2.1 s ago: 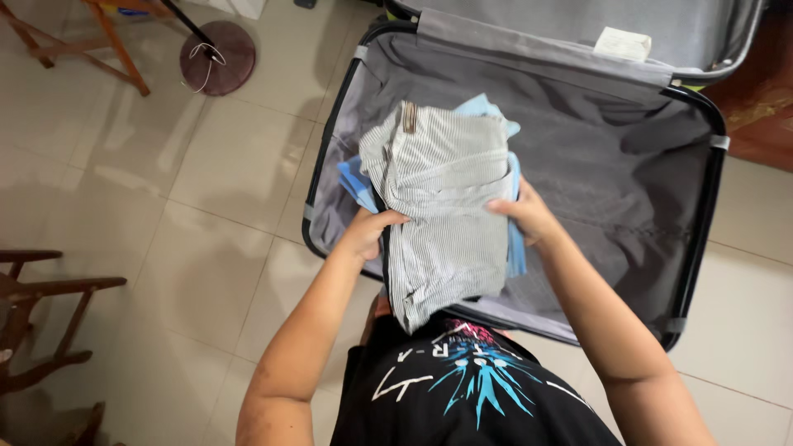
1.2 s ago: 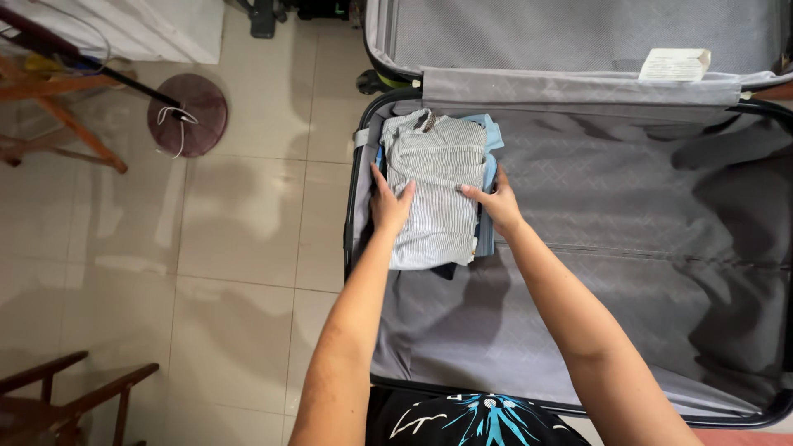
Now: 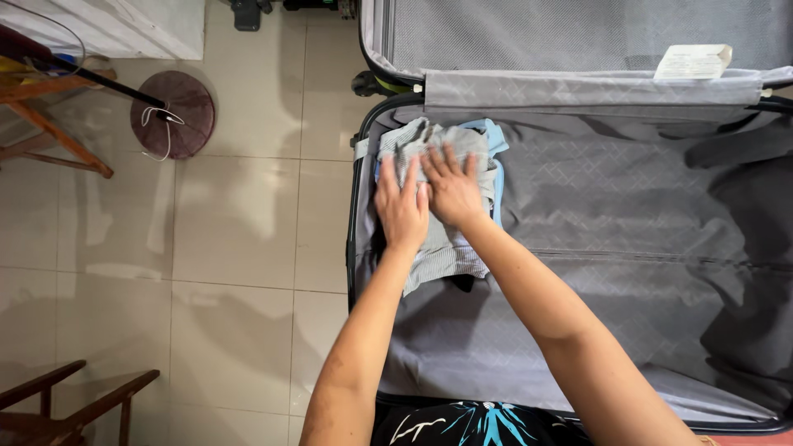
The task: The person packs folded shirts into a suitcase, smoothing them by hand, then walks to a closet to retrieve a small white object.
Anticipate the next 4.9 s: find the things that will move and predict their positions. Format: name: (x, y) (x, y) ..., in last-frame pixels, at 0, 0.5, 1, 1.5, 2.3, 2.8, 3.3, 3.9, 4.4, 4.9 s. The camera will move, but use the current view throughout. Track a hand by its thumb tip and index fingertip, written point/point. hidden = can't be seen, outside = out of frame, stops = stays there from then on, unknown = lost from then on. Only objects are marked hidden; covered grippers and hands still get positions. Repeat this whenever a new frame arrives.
left hand: (425, 188)/(412, 159) (426, 171)/(411, 144) (441, 271)/(468, 229) (620, 409)/(675, 373) outside outside outside outside outside outside
right hand: (424, 185)/(423, 154) (443, 186)/(456, 149) (491, 321)/(510, 279) outside outside outside outside outside outside outside

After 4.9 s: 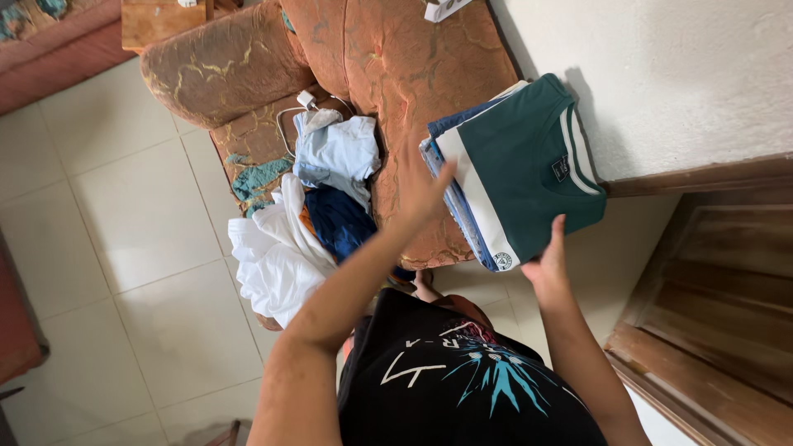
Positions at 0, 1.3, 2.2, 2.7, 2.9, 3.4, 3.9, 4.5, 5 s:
folded shirt stack with green and white top: (520, 171) (441, 199) outside outside outside outside outside outside outside
folded shirt stack with blue cartoon-eyes top: (458, 198) hidden hidden hidden hidden hidden hidden outside outside
left hand: (456, 165)/(413, 131) (362, 191)/(354, 199) outside outside outside outside outside outside outside
right hand: (564, 214)/(535, 210) (500, 176)/(496, 169) outside outside outside outside outside outside outside

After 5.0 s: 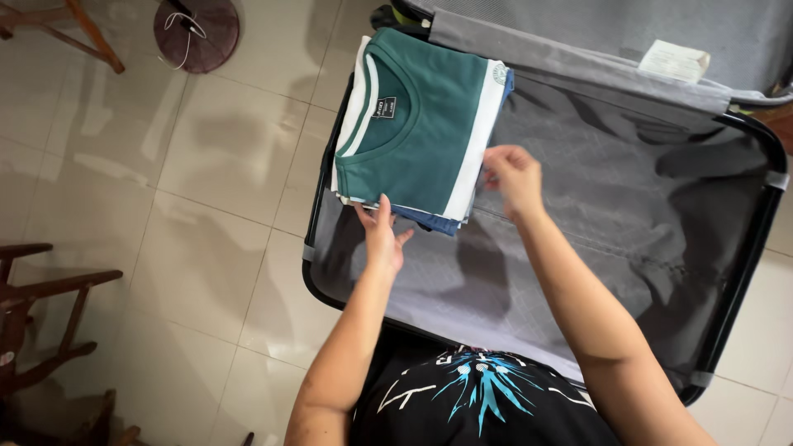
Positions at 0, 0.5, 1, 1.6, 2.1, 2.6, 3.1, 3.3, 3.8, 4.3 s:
folded shirt stack with green and white top: (419, 126) (412, 121) (411, 121) (409, 111) (410, 121) (409, 119) (590, 197) (603, 194) (534, 173) (538, 177)
folded shirt stack with blue cartoon-eyes top: (421, 218) (419, 138) stops
left hand: (384, 199)/(358, 198) (420, 214)/(424, 211) (411, 189)/(417, 190) (344, 177)/(371, 176) (347, 163)/(379, 159) (371, 159)/(353, 140) (526, 238)/(523, 222) (543, 225)/(541, 215) (492, 253)/(482, 229) (479, 197)/(487, 147)
right hand: (486, 153)/(487, 151) (450, 143)/(462, 130) (479, 160)/(454, 170) (449, 129)/(442, 129) (444, 161)/(449, 154) (450, 136)/(444, 131) (661, 201)/(647, 200) (673, 196)/(663, 197) (573, 196)/(570, 183) (571, 190)/(604, 168)

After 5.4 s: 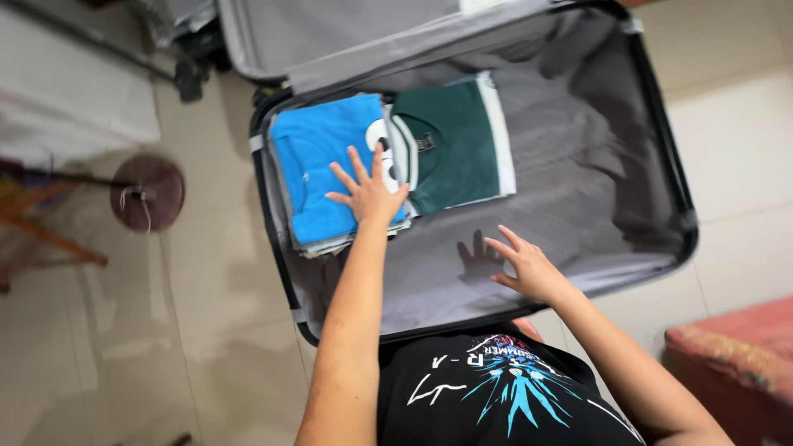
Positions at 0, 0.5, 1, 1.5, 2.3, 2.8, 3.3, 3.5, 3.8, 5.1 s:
left hand: (408, 189)/(378, 144) (568, 265)/(588, 210) outside outside outside outside outside outside outside outside
right hand: (492, 281)/(486, 239) (597, 331)/(629, 294) outside outside outside outside outside outside outside outside

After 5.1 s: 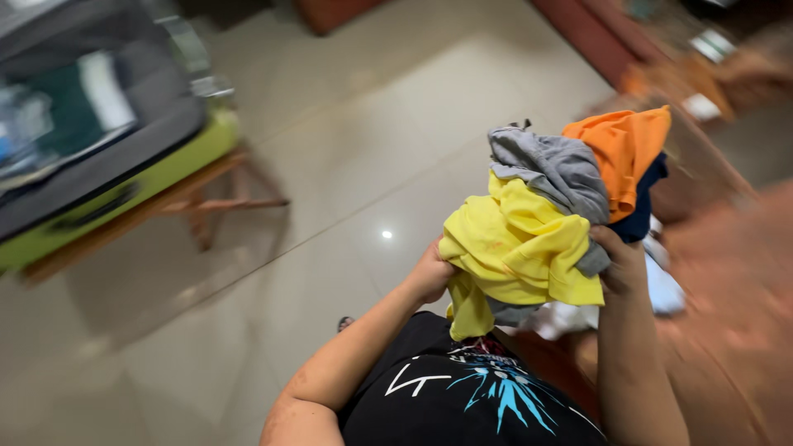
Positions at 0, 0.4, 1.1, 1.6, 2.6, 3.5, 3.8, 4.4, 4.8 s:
yellow T-shirt: (518, 250) (311, 218) (6, 133) outside outside outside outside outside outside
bunch of gray, orange and navy clothes: (582, 171) (335, 125) outside outside (111, 184) stops
left hand: (470, 262)/(478, 234) (274, 257)/(261, 228) outside outside outside outside outside outside outside
right hand: (593, 233)/(598, 197) (350, 173)/(350, 162) outside outside (35, 167)/(33, 141) outside outside outside outside

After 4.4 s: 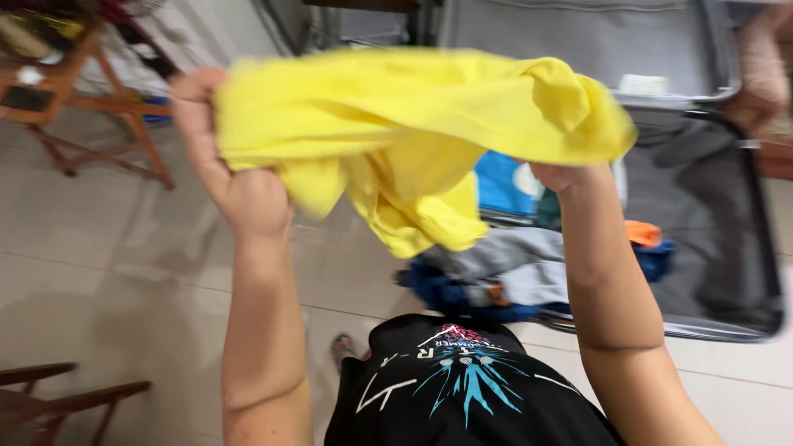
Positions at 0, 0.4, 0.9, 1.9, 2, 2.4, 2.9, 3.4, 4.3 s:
yellow T-shirt: (415, 130) (282, 203) (291, 147) (356, 31) (361, 22) outside outside outside outside
left hand: (252, 104)/(238, 92) (242, 246)/(217, 192) (262, 118)/(251, 109) (340, 43)/(347, 30) (344, 35)/(348, 28) outside outside outside outside
right hand: (569, 90)/(546, 76) (268, 142)/(240, 129) (280, 143)/(282, 111) outside outside outside outside (538, 39)/(544, 61) outside

